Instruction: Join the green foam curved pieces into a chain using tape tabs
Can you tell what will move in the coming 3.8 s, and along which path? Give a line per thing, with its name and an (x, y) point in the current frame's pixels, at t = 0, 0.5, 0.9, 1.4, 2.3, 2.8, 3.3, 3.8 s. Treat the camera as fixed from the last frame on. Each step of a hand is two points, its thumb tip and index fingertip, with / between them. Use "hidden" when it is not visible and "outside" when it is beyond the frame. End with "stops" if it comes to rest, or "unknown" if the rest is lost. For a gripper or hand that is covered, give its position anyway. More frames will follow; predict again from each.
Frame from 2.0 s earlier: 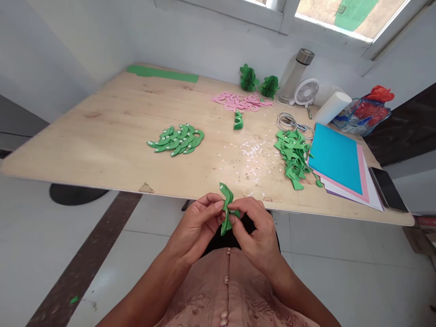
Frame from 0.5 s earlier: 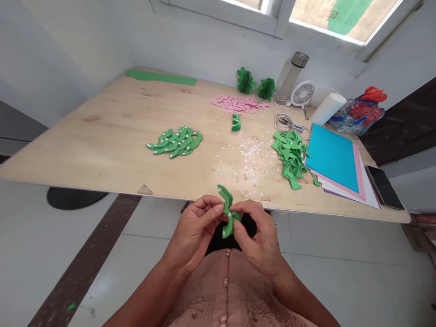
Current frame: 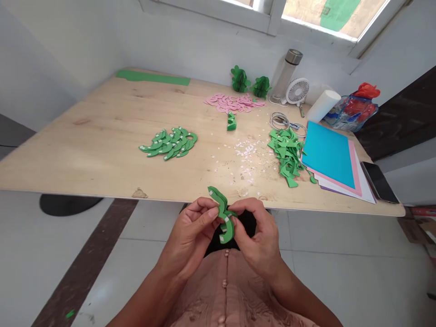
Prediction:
green foam curved piece with tape tabs: (224, 213) (221, 216) (222, 219) (221, 218) (220, 211) (220, 211) (219, 206) (220, 204)
left hand: (220, 210)/(214, 211) (216, 214)/(207, 214) (217, 219)/(209, 218) (216, 217)/(206, 216) (216, 208)/(208, 209) (216, 209)/(210, 209) stops
right hand: (236, 219)/(232, 213) (233, 220)/(229, 222) (234, 219)/(231, 224) (237, 220)/(231, 225) (241, 213)/(236, 217) (254, 198)/(246, 202) (237, 210)/(232, 202) (225, 215)/(221, 206)

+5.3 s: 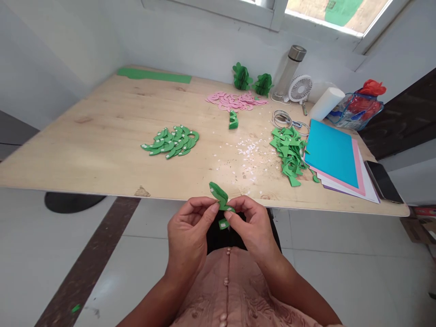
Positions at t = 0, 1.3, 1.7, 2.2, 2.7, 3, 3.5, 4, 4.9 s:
green foam curved piece with tape tabs: (223, 204) (223, 203) (223, 202) (223, 203) (222, 200) (229, 196) (224, 198) (219, 204) (218, 209)
left hand: (219, 206)/(215, 204) (219, 203)/(216, 204) (227, 207)/(221, 207) (226, 207)/(219, 209) (225, 203)/(219, 204) (222, 216)/(219, 203) (224, 223)/(224, 212) (220, 219)/(220, 207) (219, 214)/(221, 205)
right hand: (226, 214)/(225, 211) (223, 212)/(227, 210) (224, 210)/(228, 209) (227, 209)/(226, 210) (226, 208)/(226, 208) (234, 203)/(233, 202) (232, 206)/(232, 198) (229, 218)/(221, 212) (228, 214)/(220, 213)

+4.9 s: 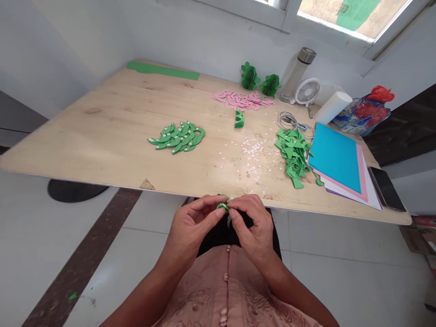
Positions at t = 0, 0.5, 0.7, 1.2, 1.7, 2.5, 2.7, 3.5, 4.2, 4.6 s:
green foam curved piece with tape tabs: (223, 205) (223, 206) (223, 206) (225, 206) (225, 203) (225, 208) (226, 207) (230, 198) (234, 195) (234, 196)
right hand: (233, 211)/(225, 210) (233, 209)/(226, 209) (233, 208)/(225, 209) (234, 208)/(225, 211) (233, 213)/(224, 212) (234, 213)/(226, 213) (233, 214)/(225, 214) (236, 215)/(229, 206) (238, 210)/(232, 203) (236, 211)/(232, 202)

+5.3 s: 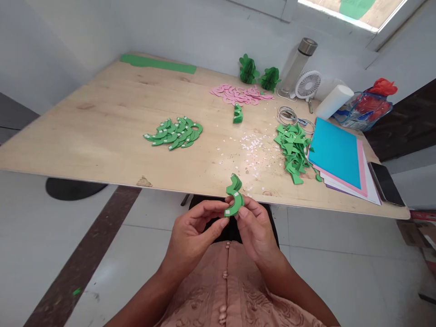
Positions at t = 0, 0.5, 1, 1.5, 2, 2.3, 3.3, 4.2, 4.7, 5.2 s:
green foam curved piece with tape tabs: (235, 194) (236, 195) (237, 196) (236, 196) (230, 188) (230, 171) (240, 122) (243, 112) (235, 107) (237, 110)
left hand: (228, 221)/(229, 209) (230, 221)/(230, 212) (228, 217)/(230, 209) (222, 212)/(227, 207) (221, 203)/(220, 198) (225, 187)/(223, 182) (246, 128)/(242, 128) (247, 123)/(247, 122) (237, 120)/(237, 117) (238, 122)/(238, 120)
right hand: (240, 211)/(235, 203) (239, 211)/(235, 203) (241, 210)/(235, 203) (241, 209)/(235, 204) (236, 201)/(230, 196) (233, 186)/(231, 186) (247, 132)/(249, 130) (251, 129)/(249, 128) (242, 122)/(240, 123) (241, 120)/(240, 126)

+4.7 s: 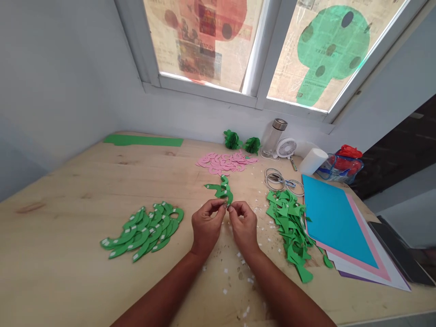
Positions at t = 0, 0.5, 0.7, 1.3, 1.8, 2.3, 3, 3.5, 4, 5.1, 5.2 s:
green foam curved piece with tape tabs: (222, 192) (224, 194) (225, 194) (226, 194) (221, 191) (227, 193) (232, 194) (231, 193) (227, 193) (223, 198) (223, 198)
left hand: (225, 207)/(225, 202) (227, 208)/(226, 204) (228, 209)/(227, 205) (229, 208)/(227, 205) (224, 203)/(221, 200) (229, 207)/(227, 203) (230, 210)/(234, 204) (237, 209)/(234, 204) (231, 204)/(232, 204) (228, 203)/(224, 202) (228, 203)/(225, 202)
right hand: (231, 208)/(229, 209) (231, 207)/(229, 213) (232, 206)/(230, 213) (231, 210)/(230, 214) (235, 206)/(233, 212) (240, 202)/(234, 206) (241, 200)/(238, 200) (240, 200)/(237, 201) (237, 203)/(233, 202) (235, 203)/(230, 208) (234, 203)/(230, 208)

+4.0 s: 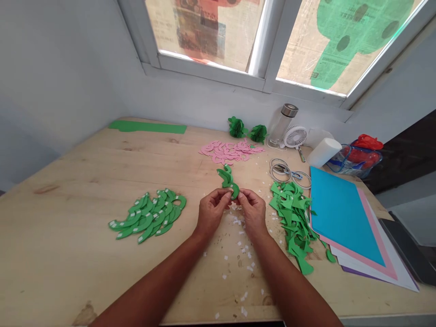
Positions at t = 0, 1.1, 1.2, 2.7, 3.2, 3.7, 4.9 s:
green foam curved piece with tape tabs: (229, 183) (224, 188) (224, 189) (233, 184) (232, 184) (237, 186) (235, 203)
left hand: (233, 195)/(233, 194) (229, 194)/(226, 193) (229, 194)/(226, 193) (239, 200)/(236, 200) (238, 200)/(234, 201) (240, 204)/(239, 201) (235, 198)/(234, 190)

